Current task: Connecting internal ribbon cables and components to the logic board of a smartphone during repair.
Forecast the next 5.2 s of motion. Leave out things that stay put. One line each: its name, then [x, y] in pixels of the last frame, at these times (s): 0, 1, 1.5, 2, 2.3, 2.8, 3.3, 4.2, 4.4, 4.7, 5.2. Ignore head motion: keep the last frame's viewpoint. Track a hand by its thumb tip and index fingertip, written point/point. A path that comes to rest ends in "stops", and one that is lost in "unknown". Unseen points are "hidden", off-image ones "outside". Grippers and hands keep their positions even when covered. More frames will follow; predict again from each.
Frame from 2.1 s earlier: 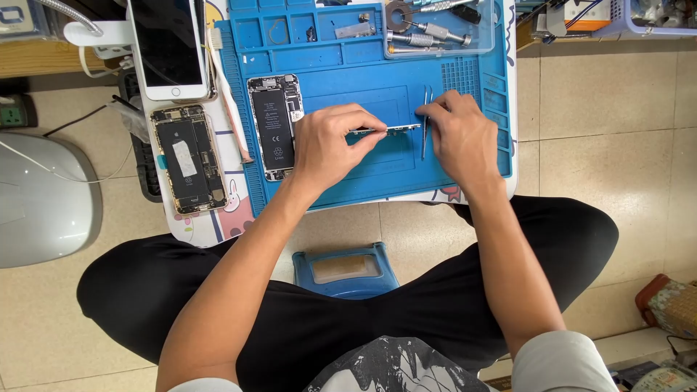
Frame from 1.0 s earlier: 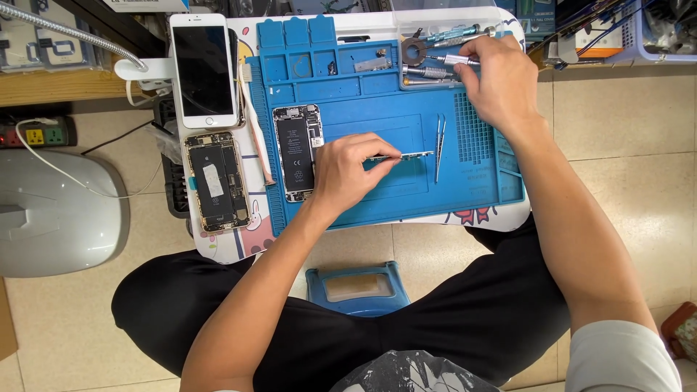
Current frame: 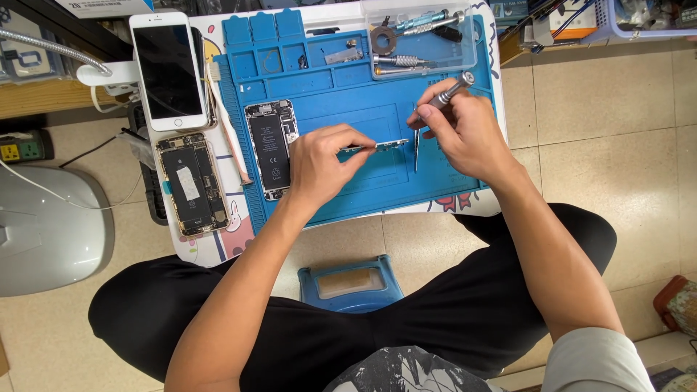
silver precision screwdriver: [441, 98] [424, 117] [423, 118] [420, 118] [422, 121] [418, 124] [414, 122] [415, 125] [420, 127] [420, 127] [413, 123]
right hand: [420, 106]/[417, 107] [406, 126]/[408, 119] [405, 125]/[407, 120] [397, 130]/[404, 98] [399, 123]/[414, 99] [398, 115]/[400, 104] [402, 123]/[398, 92] [410, 112]/[407, 95] [397, 122]/[399, 109] [395, 125]/[406, 104] [402, 115]/[400, 98]

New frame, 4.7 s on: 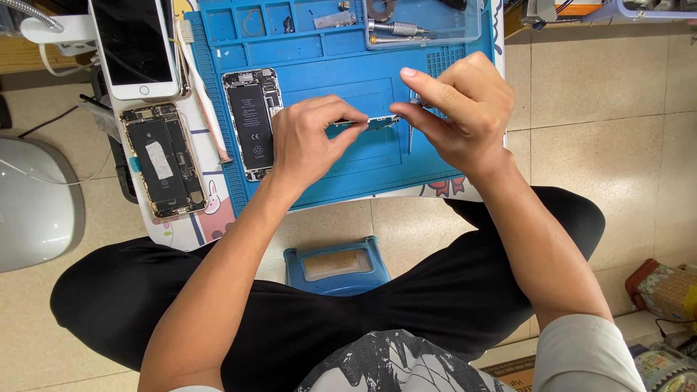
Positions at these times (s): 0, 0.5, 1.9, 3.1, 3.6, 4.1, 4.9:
phone screen assembly: [359, 122] [358, 123] [354, 125] [361, 139] [358, 124] [356, 135] [358, 128]
silver precision screwdriver: [420, 102] [413, 98] [418, 13] [421, 20] stops
left hand: [366, 121]/[364, 121] [365, 121]/[364, 120] [365, 124]/[363, 124] [359, 119]/[358, 108] [334, 142]/[333, 123] [333, 144]/[338, 143] [331, 137]/[324, 132]
right hand: [392, 100]/[405, 75] [400, 88]/[399, 68] [442, 17]/[437, 8] [399, 112]/[393, 119] [401, 109]/[396, 100] [404, 100]/[387, 113] [402, 133]/[399, 113]

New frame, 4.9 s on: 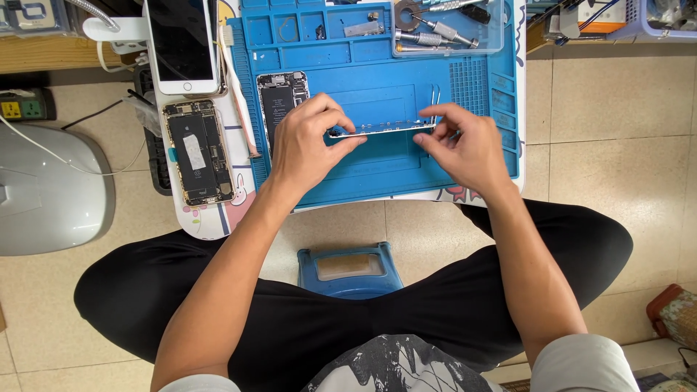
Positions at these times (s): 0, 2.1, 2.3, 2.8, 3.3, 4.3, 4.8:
phone screen assembly: [382, 130] [385, 121] [384, 121] [384, 121] [396, 124] [403, 120] [403, 121]
metal tweezers: [435, 113] [435, 113] [435, 113] [436, 119] [520, 129] [550, 93] [545, 91]
left hand: [356, 137]/[350, 132] [362, 128]/[361, 119] [362, 130]/[365, 123] [363, 127]/[370, 124] [375, 129]/[384, 126] stops
right hand: [424, 136]/[422, 117] [670, 226]/[612, 216] [505, 92]/[489, 91] [432, 141]/[428, 119] [478, 132]/[473, 113] [520, 93]/[519, 92] [519, 91]/[517, 92]

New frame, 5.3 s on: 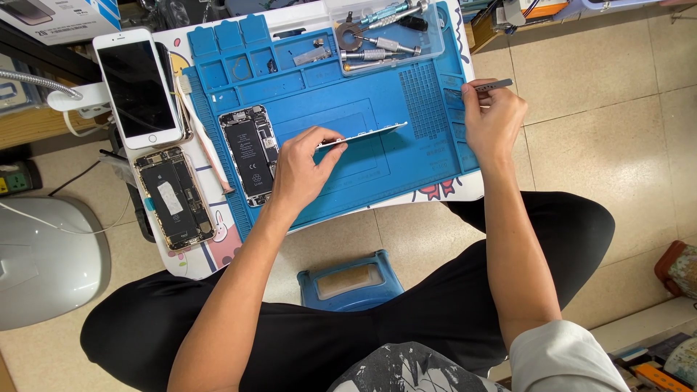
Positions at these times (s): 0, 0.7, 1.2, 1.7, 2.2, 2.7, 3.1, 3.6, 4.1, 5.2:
phone screen assembly: [360, 135] [361, 136] [361, 135] [361, 135] [361, 136] [360, 137] [353, 139] [343, 144] [345, 147] [341, 141]
metal tweezers: [479, 88] [479, 89] [479, 89] [479, 89] [479, 89] [484, 89] [387, 120] [370, 118] [370, 120] [370, 148]
tiny pale blue film piece: hidden hidden hidden hidden hidden [438, 95] [343, 141] [336, 143] [337, 147] [334, 140]
left hand: [341, 144]/[344, 143] [342, 143]/[343, 143] [342, 144]/[343, 142] [341, 144]/[343, 142] [340, 144]/[343, 143] [349, 146]/[343, 141] [335, 139]/[344, 138] [332, 144]/[332, 140] [330, 146]/[332, 144] [329, 140]/[330, 137]
right hand: [469, 87]/[469, 87] [470, 87]/[468, 90] [469, 87]/[467, 90] [467, 86]/[465, 89] [467, 87]/[465, 89] [458, 85]/[454, 90] [361, 123]/[358, 127] [350, 124]/[348, 128] [347, 128]/[344, 132] [343, 142]/[339, 144]

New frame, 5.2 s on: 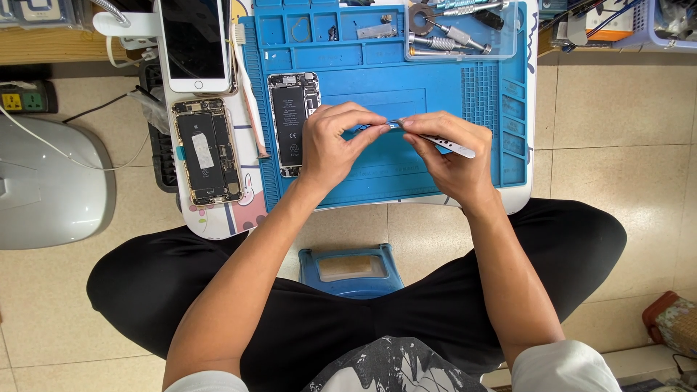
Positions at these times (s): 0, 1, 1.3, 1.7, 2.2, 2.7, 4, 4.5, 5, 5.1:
metal tweezers: [438, 140] [433, 139] [435, 132] [432, 125] [422, 124] [416, 128] [415, 128] [454, 111] [474, 115] [475, 121]
left hand: [385, 124]/[387, 121] [384, 124]/[387, 123] [386, 125]/[384, 119] [377, 131]/[374, 125] stops
right hand: [404, 128]/[400, 130] [401, 130]/[398, 133] [405, 123]/[404, 124] [403, 121]/[401, 120] [396, 122]/[394, 122] [393, 126]/[392, 125] [393, 126]/[393, 126] [426, 106]/[421, 105] [479, 109]/[467, 95] [477, 117]/[468, 105]

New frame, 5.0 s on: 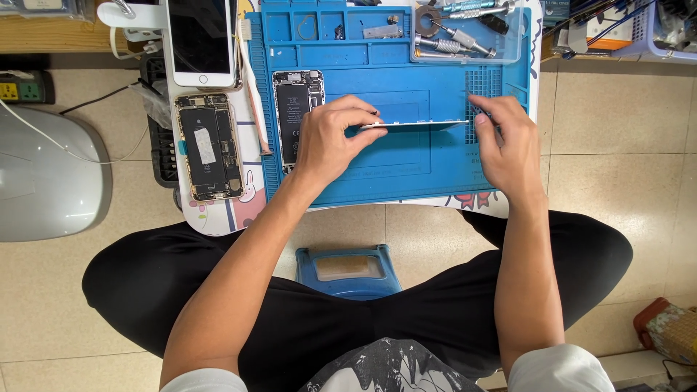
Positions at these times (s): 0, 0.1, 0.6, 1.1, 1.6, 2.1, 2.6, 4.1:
metal tweezers: [479, 118] [479, 123] [473, 140] [470, 143] [470, 143] [470, 143] [470, 143] hidden
silver precision screwdriver: [464, 39] [464, 39] [464, 39] [464, 39] [467, 39] [483, 30] [446, 76] [401, 101]
right hand: [484, 112]/[472, 98] [481, 119]/[472, 108] [471, 152]/[470, 121] [497, 123]/[493, 107] [476, 40]/[479, 25] [475, 36]/[484, 23] [434, 90]/[433, 82] [392, 108]/[391, 94]

